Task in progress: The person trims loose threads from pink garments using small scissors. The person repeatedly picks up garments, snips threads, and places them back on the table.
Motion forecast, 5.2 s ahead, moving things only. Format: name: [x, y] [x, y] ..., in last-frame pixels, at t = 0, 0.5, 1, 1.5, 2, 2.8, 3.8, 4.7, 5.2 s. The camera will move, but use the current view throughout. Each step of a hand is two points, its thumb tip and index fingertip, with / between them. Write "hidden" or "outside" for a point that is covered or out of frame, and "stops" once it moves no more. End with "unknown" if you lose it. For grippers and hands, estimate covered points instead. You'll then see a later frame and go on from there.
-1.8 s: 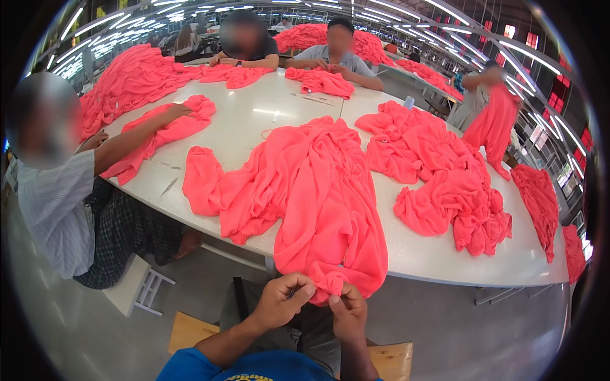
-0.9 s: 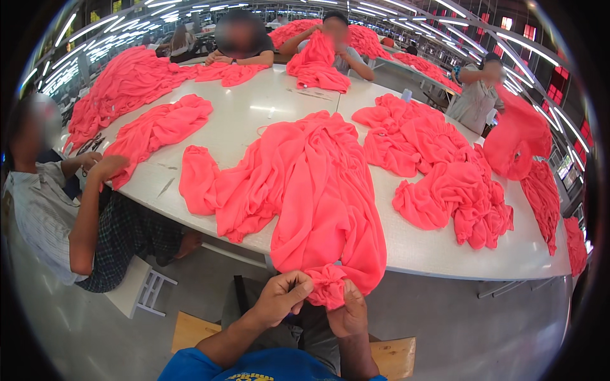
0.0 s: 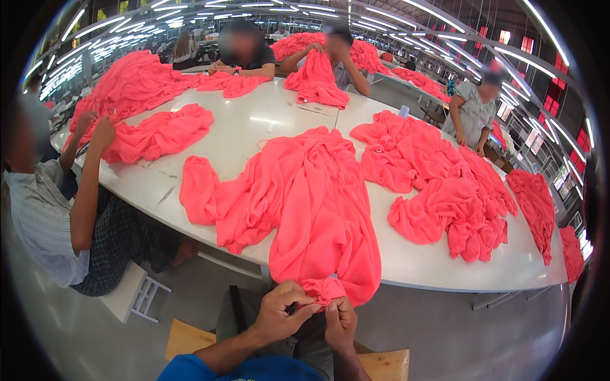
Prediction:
small black scissors with purple strap: [293, 308] [291, 311] [290, 322] [294, 314] [292, 306] [282, 295] [287, 299] [281, 309] [282, 308]
left hand: [317, 308]/[313, 302] [315, 307]/[312, 303] [314, 325]/[311, 322] [312, 314]/[313, 309] [315, 303]/[311, 301] [296, 293]/[299, 301] [301, 294]/[302, 304] [300, 309]/[301, 311] [301, 309]/[301, 308]
right hand: [331, 303]/[325, 307] [319, 309]/[318, 305] [343, 296]/[342, 298] [345, 295]/[342, 297] [343, 296]/[334, 295] [334, 306]/[327, 286] [345, 300]/[324, 295] [396, 218]/[409, 205] [332, 269]/[332, 256]

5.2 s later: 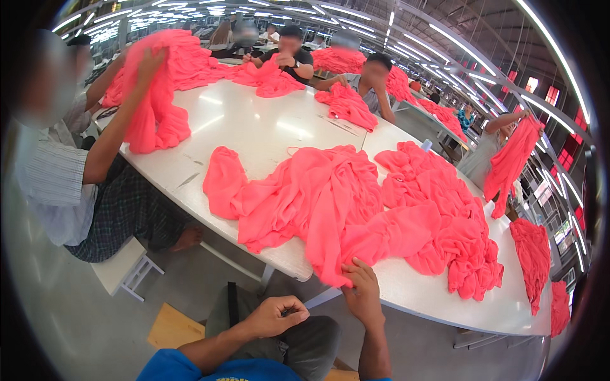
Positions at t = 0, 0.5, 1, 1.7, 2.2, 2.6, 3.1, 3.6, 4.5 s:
pink long-sleeved garment: [319, 210] [313, 204] [338, 196] [337, 191] [331, 189] stops
small black scissors with purple strap: [287, 312] [288, 256] [319, 203] [327, 197] [329, 208] [331, 207] [333, 219] [333, 223] [335, 225]
left hand: [306, 316]/[305, 316] [303, 258]/[301, 245] [329, 209]/[324, 204] [340, 201]/[339, 199] [336, 218]/[338, 206] [341, 215]/[346, 196] [340, 218]/[351, 204] [346, 217]/[353, 208] [341, 220]/[345, 217]
right hand: [340, 283]/[343, 271] [368, 263]/[367, 269] [402, 218]/[405, 222] [336, 225]/[341, 209] [343, 220]/[346, 214] [350, 214]/[356, 209] [341, 221]/[350, 203] [347, 217]/[355, 207] [344, 220]/[343, 213]

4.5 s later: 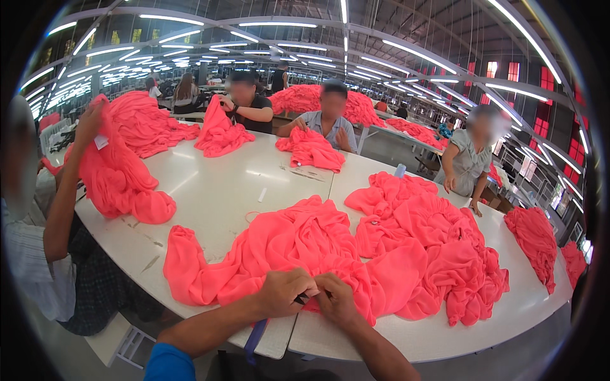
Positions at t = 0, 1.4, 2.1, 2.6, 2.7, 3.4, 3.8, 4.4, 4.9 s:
small black scissors with purple strap: [301, 299] [311, 306] [250, 233] [260, 239] [260, 239] [270, 243] [278, 247] [320, 295] [316, 288]
left hand: [308, 291]/[310, 290] [312, 306]/[324, 296] [252, 227]/[254, 222] [263, 234]/[262, 229] [263, 234]/[262, 229] [273, 239]/[271, 233] [282, 245]/[278, 233] [324, 295]/[332, 286] [319, 284]/[324, 274]
right hand: [314, 288]/[312, 281] [351, 271]/[349, 259] [389, 261]/[393, 245] [349, 272]/[355, 256] [348, 272]/[353, 258] [347, 273]/[352, 258] [330, 281]/[333, 259] [320, 281]/[317, 266] [383, 259]/[390, 248]

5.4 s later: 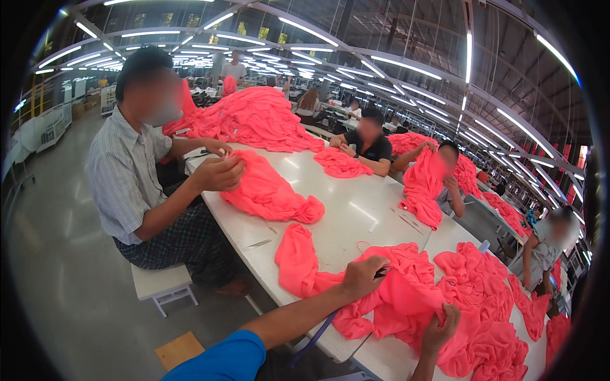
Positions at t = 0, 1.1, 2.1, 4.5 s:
pink long-sleeved garment: [391, 291] [393, 291] [385, 290] [383, 329]
small black scissors with purple strap: [380, 272] [382, 278] [379, 284] [309, 305]
left hand: [388, 269]/[386, 261] [386, 278]/[386, 267] [385, 281]/[389, 274] [327, 314]/[325, 299]
right hand: [439, 313]/[445, 305] [388, 327]/[393, 316] [379, 323]/[388, 310] outside

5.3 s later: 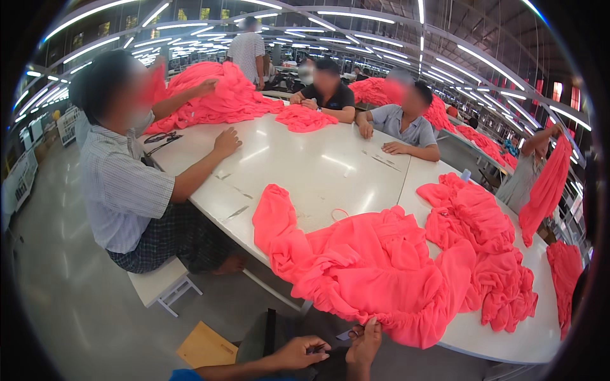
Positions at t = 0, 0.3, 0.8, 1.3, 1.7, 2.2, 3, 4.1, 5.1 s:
pink long-sleeved garment: [367, 267] [367, 263] [365, 268] [366, 272] [367, 271] [374, 271] [377, 270] stops
small black scissors with purple strap: [315, 351] [322, 343] [325, 343] [318, 344] [322, 339] [337, 346] [351, 336] stops
left hand: [328, 357]/[329, 348] [331, 345]/[340, 340] [338, 347]/[345, 332] [332, 345]/[339, 338] [335, 341]/[341, 330] [351, 345]/[357, 334] [363, 337]/[369, 328] stops
right hand: [373, 317]/[366, 319] [375, 318]/[371, 319] [364, 340]/[360, 340] [363, 342]/[362, 339] [364, 344]/[360, 342] [358, 344]/[354, 342] [363, 344]/[368, 342] [369, 345]/[367, 344] [371, 346]/[381, 344]

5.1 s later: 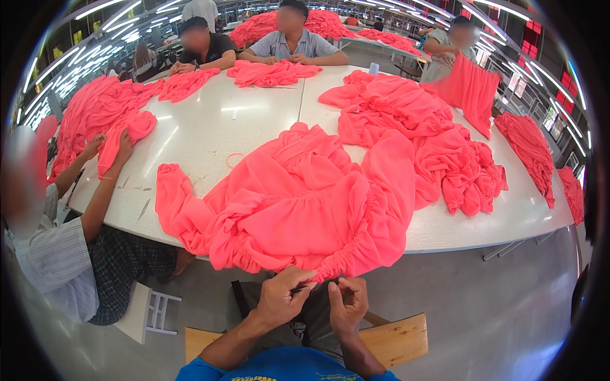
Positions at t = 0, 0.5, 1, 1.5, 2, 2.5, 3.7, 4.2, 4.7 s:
small black scissors with purple strap: [298, 290] [298, 290] [299, 290] [298, 290] [299, 293] [297, 292] [319, 286] [315, 293] [317, 297]
left hand: [312, 284]/[312, 274] [313, 285]/[313, 274] [312, 286]/[313, 273] [312, 285]/[313, 274] [311, 288]/[312, 281] [309, 287]/[310, 281] [330, 281]/[328, 278] [331, 286]/[328, 284] [333, 288]/[330, 287]
right hand: [331, 286]/[341, 280] [333, 272]/[337, 268] [345, 279]/[348, 279] [341, 278]/[343, 274] [350, 252]/[365, 240] [352, 243]/[372, 224] [331, 277]/[337, 265] [331, 275]/[342, 267] [331, 277]/[343, 261]

